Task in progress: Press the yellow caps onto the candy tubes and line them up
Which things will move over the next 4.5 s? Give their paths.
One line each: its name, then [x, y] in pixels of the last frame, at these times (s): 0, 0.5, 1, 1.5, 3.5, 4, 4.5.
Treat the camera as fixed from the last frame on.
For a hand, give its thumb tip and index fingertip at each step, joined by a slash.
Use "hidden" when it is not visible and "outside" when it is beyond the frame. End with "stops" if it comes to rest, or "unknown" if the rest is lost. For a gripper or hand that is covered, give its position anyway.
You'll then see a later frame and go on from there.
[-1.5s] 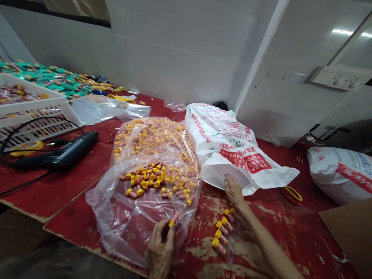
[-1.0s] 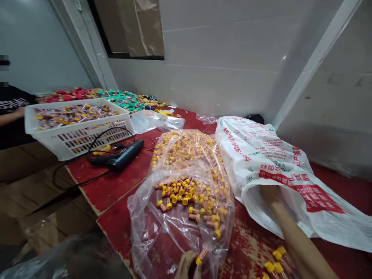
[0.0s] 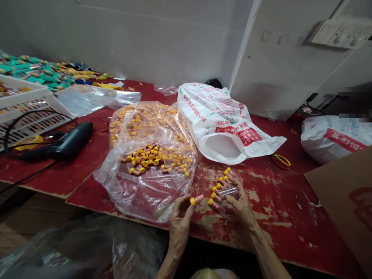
yellow cap with candy stick: [196, 200] [226, 222] [236, 224] [242, 226] hidden hidden [261, 271]
clear plastic tube: [228, 192] [239, 221] [248, 225] [256, 228] hidden hidden outside
left hand: [192, 205]/[189, 199] [220, 225]/[217, 216] [226, 227]/[224, 220] [230, 227]/[228, 220] unknown
right hand: [225, 195]/[227, 184] [232, 223]/[228, 213] [234, 226]/[232, 222] [244, 229]/[239, 226] unknown

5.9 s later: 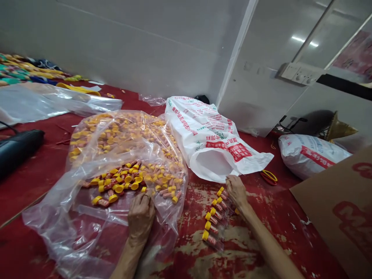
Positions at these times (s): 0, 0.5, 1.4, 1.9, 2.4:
yellow-capped candy tube: hidden [145, 194] [222, 239] [248, 255] [249, 266]
left hand: [151, 197]/[153, 192] [148, 194]/[144, 190] [220, 244]/[211, 230] [246, 259]/[236, 244] [244, 269]/[238, 259]

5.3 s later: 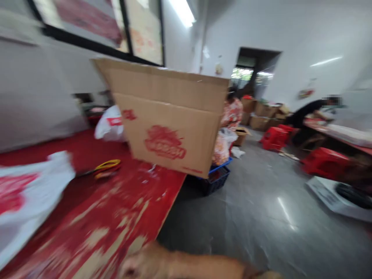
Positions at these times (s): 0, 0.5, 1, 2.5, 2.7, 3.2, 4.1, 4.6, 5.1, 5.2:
yellow-capped candy tube: hidden outside outside outside outside outside [129, 269] outside outside outside
right hand: outside outside outside outside outside outside [125, 272]/[128, 266] outside [58, 257]/[48, 263] outside

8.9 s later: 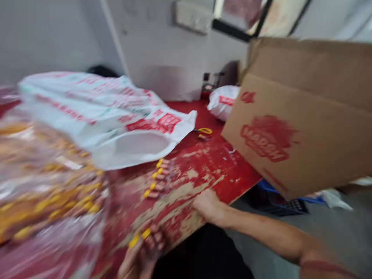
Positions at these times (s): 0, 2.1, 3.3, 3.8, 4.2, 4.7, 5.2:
yellow-capped candy tube: [159, 188] [159, 188] [159, 188] [157, 191] [169, 203] [175, 205] [180, 207]
left hand: [145, 242]/[147, 228] [134, 252]/[139, 230] unknown

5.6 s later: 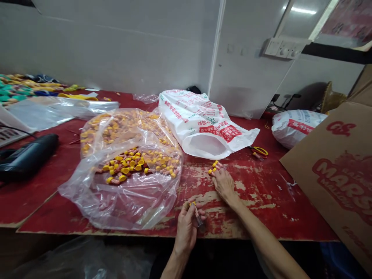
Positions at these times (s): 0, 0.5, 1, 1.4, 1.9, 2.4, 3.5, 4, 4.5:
yellow-capped candy tube: [196, 214] [198, 214] [197, 211] [194, 216] [193, 219] [194, 215] [192, 222] [195, 223] [198, 217]
yellow-capped candy tube: [213, 174] [236, 208] [218, 211] [201, 214] [200, 219] [201, 214] [198, 220] [200, 222] [204, 216]
yellow-capped candy tube: [217, 172] [217, 172] [217, 172] [217, 172] [216, 181] hidden [203, 215] [206, 217] [208, 210]
yellow-capped candy tube: [218, 167] [218, 167] [218, 167] [218, 167] [218, 167] [218, 167] [216, 167] [224, 195] hidden
left hand: [196, 203]/[193, 200] [198, 203]/[195, 200] [204, 201]/[198, 197] [198, 208]/[198, 198] [199, 209]/[198, 199] [199, 207]/[198, 200] [198, 212]/[195, 197] [201, 212]/[199, 201] [205, 208]/[202, 198]
right hand: [215, 177]/[214, 174] [232, 202]/[235, 208] [230, 204]/[234, 208] [208, 203]/[205, 204] [218, 183]/[217, 181] [226, 196]/[230, 201] [219, 171]/[218, 169] [223, 192]/[223, 196] [232, 203]/[233, 209]

